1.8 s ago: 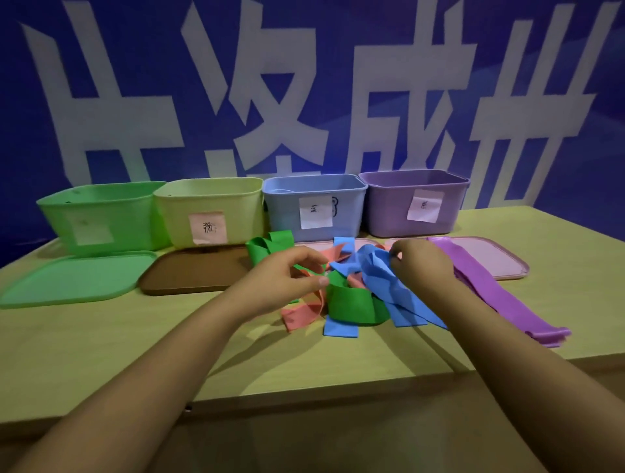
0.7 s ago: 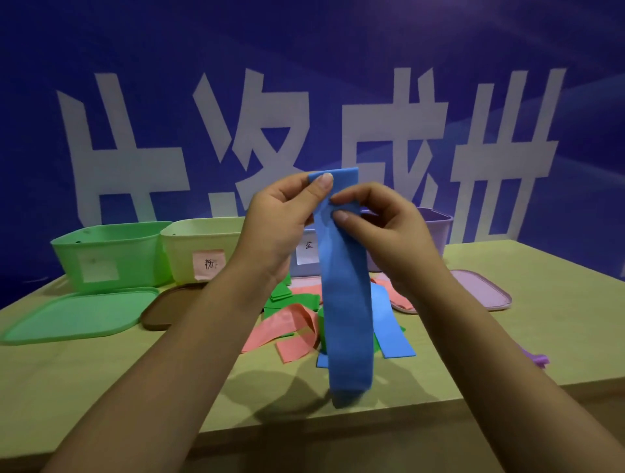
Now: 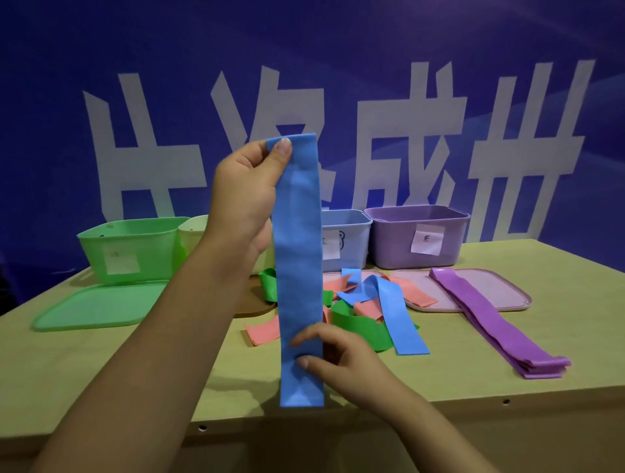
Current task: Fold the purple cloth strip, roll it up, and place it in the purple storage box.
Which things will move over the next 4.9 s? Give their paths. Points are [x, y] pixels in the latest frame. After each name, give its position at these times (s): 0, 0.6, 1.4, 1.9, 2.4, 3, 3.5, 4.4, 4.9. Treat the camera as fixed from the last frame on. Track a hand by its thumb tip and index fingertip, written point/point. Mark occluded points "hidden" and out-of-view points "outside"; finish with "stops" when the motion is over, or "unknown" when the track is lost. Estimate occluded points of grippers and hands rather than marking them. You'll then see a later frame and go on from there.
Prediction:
blue cloth strip: [299, 271] [282, 276] [301, 301] [312, 304] [322, 310] [324, 345] [313, 374] [315, 369] [316, 366]
blue cloth strip: [394, 307] [394, 307] [396, 321] [390, 284] [387, 253] [308, 283] [355, 313] [344, 351] [345, 350]
left hand: [289, 143]/[300, 144] [259, 143]/[264, 125] [270, 229]/[289, 211] [284, 235]/[292, 219] [297, 226]/[306, 227] [313, 231]/[319, 231] [352, 283]/[358, 281] [319, 271]/[350, 269] [338, 278]/[347, 262]
right hand: [297, 353]/[289, 343] [295, 384]/[290, 389] [362, 284]/[362, 280] [379, 248]/[380, 254] [359, 194]/[355, 179] [348, 269]/[336, 279] [363, 231]/[358, 229] [349, 271]/[347, 289] [352, 283]/[346, 293]

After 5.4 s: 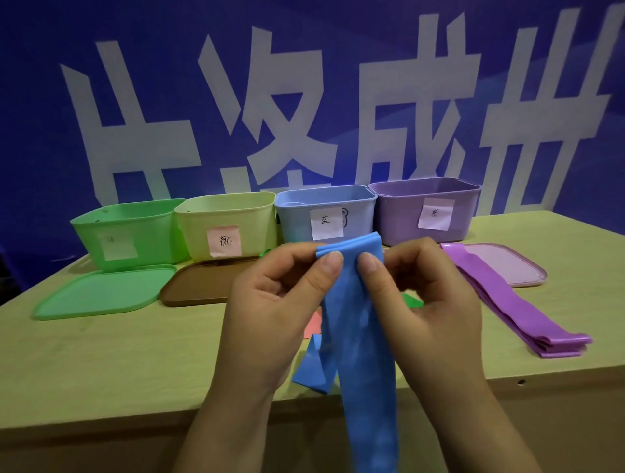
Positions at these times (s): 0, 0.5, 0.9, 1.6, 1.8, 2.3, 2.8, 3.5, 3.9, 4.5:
blue cloth strip: [324, 356] [342, 362] [408, 375] [342, 356] [339, 357] [324, 343] [298, 298] [278, 280] [277, 299] [249, 319]
blue cloth strip: [365, 351] [393, 334] [408, 375] [342, 356] [339, 357] [324, 343] [298, 298] [278, 280] [277, 299] [249, 319]
left hand: [341, 264]/[350, 248] [391, 212]/[382, 149] [383, 250]/[378, 209] [325, 266]/[325, 225] [337, 273]/[340, 237] [320, 256]/[333, 238] [280, 182]/[284, 170] [246, 131]/[252, 119] [250, 158]/[254, 146] [223, 202]/[218, 187]
right hand: [357, 256]/[372, 278] [409, 200]/[427, 211] [404, 225]/[407, 240] [348, 260]/[359, 265] [345, 255]/[377, 255] [323, 322]/[311, 322] [293, 386]/[281, 385] [286, 391]/[262, 377] [284, 431]/[266, 418] [310, 434]/[292, 435]

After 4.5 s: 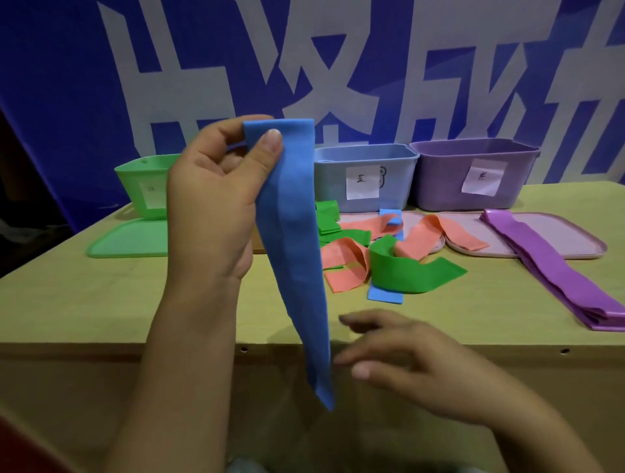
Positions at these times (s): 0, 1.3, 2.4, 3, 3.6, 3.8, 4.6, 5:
blue cloth strip: [296, 258] [322, 293] [346, 303] [356, 311] [383, 328] [377, 314] [365, 327] [367, 311]
blue cloth strip: [296, 258] [322, 293] hidden hidden hidden hidden hidden hidden
blue cloth strip: [386, 294] [396, 164] [359, 291] [371, 309] [390, 325] [382, 312] [367, 324] [370, 309]
left hand: [275, 135]/[271, 117] [294, 199]/[310, 175] [353, 223]/[363, 205] [347, 243]/[347, 197] [364, 241]/[382, 216] [366, 242]/[381, 217] [362, 241]/[360, 199] [355, 204]/[366, 182]
right hand: [348, 372]/[330, 371] [425, 84]/[421, 90] [386, 204]/[394, 191] [378, 233]/[384, 235] [399, 227]/[399, 225] [398, 225]/[395, 229] [391, 240]/[408, 232] [367, 284]/[343, 254]

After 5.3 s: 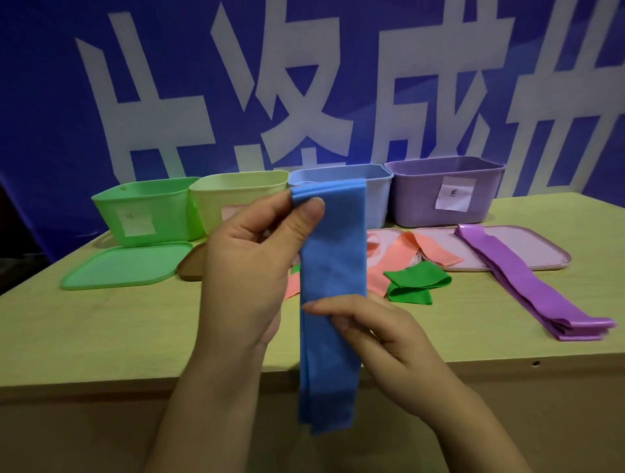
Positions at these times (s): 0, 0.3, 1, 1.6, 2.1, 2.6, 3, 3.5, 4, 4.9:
blue cloth strip: [332, 293] [313, 282] [309, 267] [288, 255] [367, 320] [429, 297] [463, 283] [476, 285] [464, 287] [437, 278]
blue cloth strip: [332, 293] [315, 282] [309, 267] [288, 255] hidden hidden hidden hidden hidden hidden
green cloth strip: [416, 281] [416, 281] [416, 281] [416, 281] [416, 281] [416, 281] [416, 281] [417, 265] [402, 220] [374, 266]
pink cloth strips: [391, 258] [391, 258] [391, 258] [391, 258] [391, 258] [391, 258] [405, 243] [418, 241] [349, 245] [320, 275]
left hand: [317, 209]/[318, 182] [285, 147]/[287, 123] [271, 111]/[279, 97] [239, 84]/[243, 74] [361, 193]/[367, 183] [419, 166]/[426, 177] [420, 286]/[409, 273] [399, 269]/[405, 258] [338, 186]/[345, 175] [348, 264]/[353, 250]
right hand: [334, 313]/[303, 306] [320, 351]/[294, 334] [302, 375]/[275, 365] [298, 414]/[288, 407] [410, 295]/[426, 262] [460, 167]/[453, 169] [501, 173]/[491, 174] [518, 187]/[504, 186] [491, 184]/[475, 183] [437, 196]/[432, 195]

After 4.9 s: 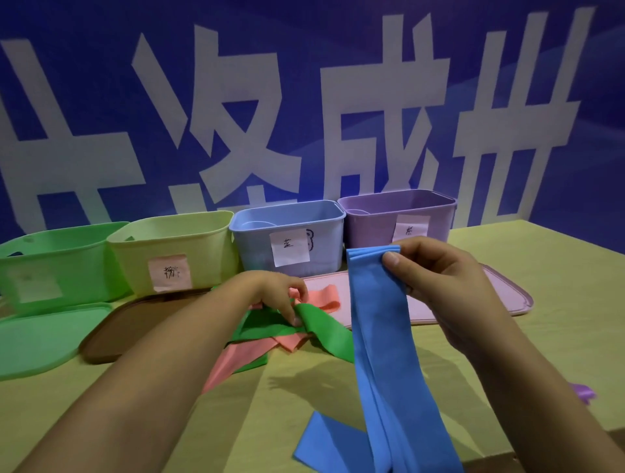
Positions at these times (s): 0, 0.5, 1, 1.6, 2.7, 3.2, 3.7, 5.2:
blue cloth strip: [393, 366] [396, 386] outside hidden [299, 402] [329, 371] [336, 353] [282, 430]
green cloth strip: [325, 330] [286, 311] [117, 386] [167, 432] outside outside outside outside
green cloth strip: [262, 327] [225, 312] [140, 384] [189, 375] [165, 372] stops
pink cloth strips: [264, 343] [232, 337] [165, 329] [209, 375] [135, 399] stops
left hand: [299, 324]/[305, 304] [250, 268]/[254, 263] [161, 328]/[166, 315] [182, 359]/[201, 323] [313, 390]/[321, 358] [333, 376]/[325, 350] [347, 380]/[344, 357] outside/[88, 465]
right hand: [386, 257]/[379, 256] [379, 253]/[374, 252] [343, 224]/[333, 227] [278, 119]/[276, 120] [314, 176]/[314, 185] [320, 272]/[328, 277] [324, 272]/[331, 273] outside/[148, 438]

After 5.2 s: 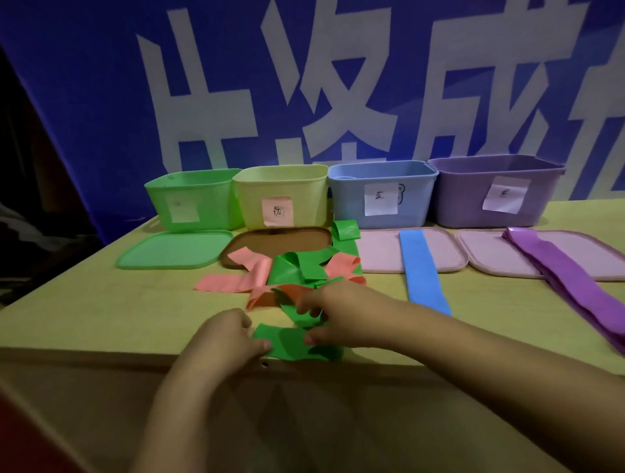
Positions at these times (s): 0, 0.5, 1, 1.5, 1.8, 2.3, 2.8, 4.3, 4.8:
green cloth strip: [293, 341] [304, 300] [300, 227] [258, 277] [250, 281] [230, 306] [248, 310] [296, 321] [342, 353]
green cloth strip: [300, 268] [300, 268] [300, 268] [300, 268] [300, 268] [289, 267] [307, 256] [336, 272] [360, 360]
left hand: [268, 342]/[247, 321] [273, 270]/[281, 262] [254, 72]/[255, 48] [232, 129]/[218, 98] [208, 160]/[155, 146] [209, 197]/[208, 180] [223, 217]/[230, 198] [302, 184]/[317, 156] [331, 246]/[334, 207]
right hand: [302, 338]/[293, 306] [276, 285]/[276, 282] [311, 293]/[303, 279] [281, 411]/[273, 401] [287, 406]/[277, 395] [286, 268]/[295, 273] [327, 202]/[326, 197] [346, 123]/[346, 113] [354, 252]/[364, 257]

